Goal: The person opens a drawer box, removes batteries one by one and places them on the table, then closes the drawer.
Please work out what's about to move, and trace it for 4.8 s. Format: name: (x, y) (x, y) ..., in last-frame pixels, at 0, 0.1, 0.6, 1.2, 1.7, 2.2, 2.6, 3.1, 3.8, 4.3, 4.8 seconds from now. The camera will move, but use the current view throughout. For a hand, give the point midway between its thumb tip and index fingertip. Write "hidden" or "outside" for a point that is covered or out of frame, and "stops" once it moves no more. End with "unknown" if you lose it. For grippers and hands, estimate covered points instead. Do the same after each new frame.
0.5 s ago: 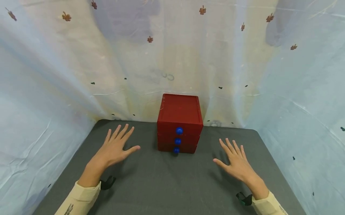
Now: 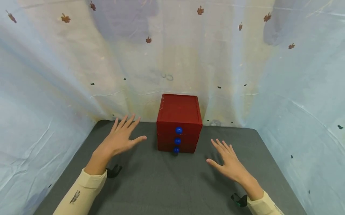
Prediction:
left hand: (140, 128) (141, 126) (149, 118) (159, 112) (164, 108) (168, 107) unknown
right hand: (207, 151) (206, 151) (198, 149) (191, 147) (186, 145) (182, 144) (180, 142) (178, 140) (177, 138) (175, 136) (175, 133)

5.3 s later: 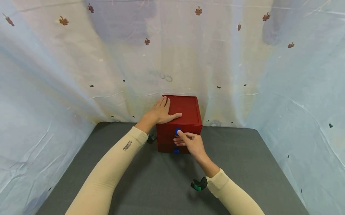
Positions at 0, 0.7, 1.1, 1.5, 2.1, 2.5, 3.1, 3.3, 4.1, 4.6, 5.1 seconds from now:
red drawer with blue knob: (179, 131) (179, 135) (178, 138) (178, 140) (178, 146) (177, 149) (177, 154) (177, 156) (177, 162) (177, 165) (177, 167)
right hand: (174, 134) (174, 140) (174, 144) (173, 148) (173, 153) (172, 158) (173, 163) (173, 165) (174, 172) (173, 175) (173, 177)

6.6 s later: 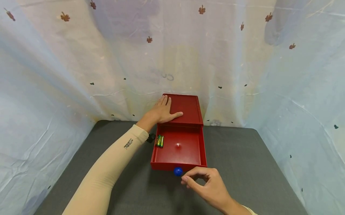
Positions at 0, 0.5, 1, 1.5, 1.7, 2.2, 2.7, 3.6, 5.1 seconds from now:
right hand: (181, 179) (181, 163) (174, 145) (167, 141) (165, 140) (164, 143) stops

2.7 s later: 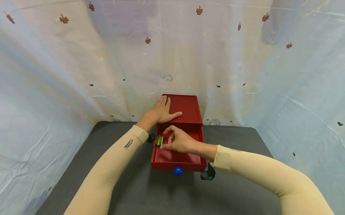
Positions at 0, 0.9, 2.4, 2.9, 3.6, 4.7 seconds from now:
green and black battery: (161, 141) (162, 141) (165, 141) (168, 139) (181, 130) (208, 126)
right hand: (160, 141) (160, 142) (162, 143) (165, 140) (179, 132) (206, 128)

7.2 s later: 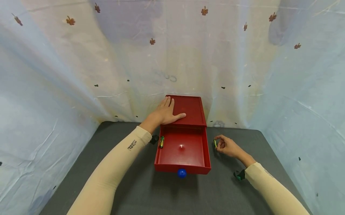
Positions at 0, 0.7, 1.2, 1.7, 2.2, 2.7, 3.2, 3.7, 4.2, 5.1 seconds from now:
right hand: (213, 145) (214, 147) (214, 147) (215, 145) (215, 141) (213, 138) (208, 133) (197, 133) (186, 134) (172, 139)

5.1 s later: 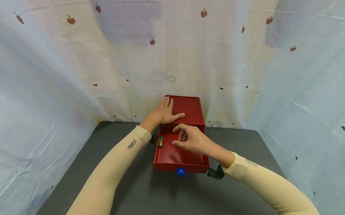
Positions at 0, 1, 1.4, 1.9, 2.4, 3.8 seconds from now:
right hand: (171, 139) (164, 145) (164, 145) (163, 143) (161, 142) (159, 144)

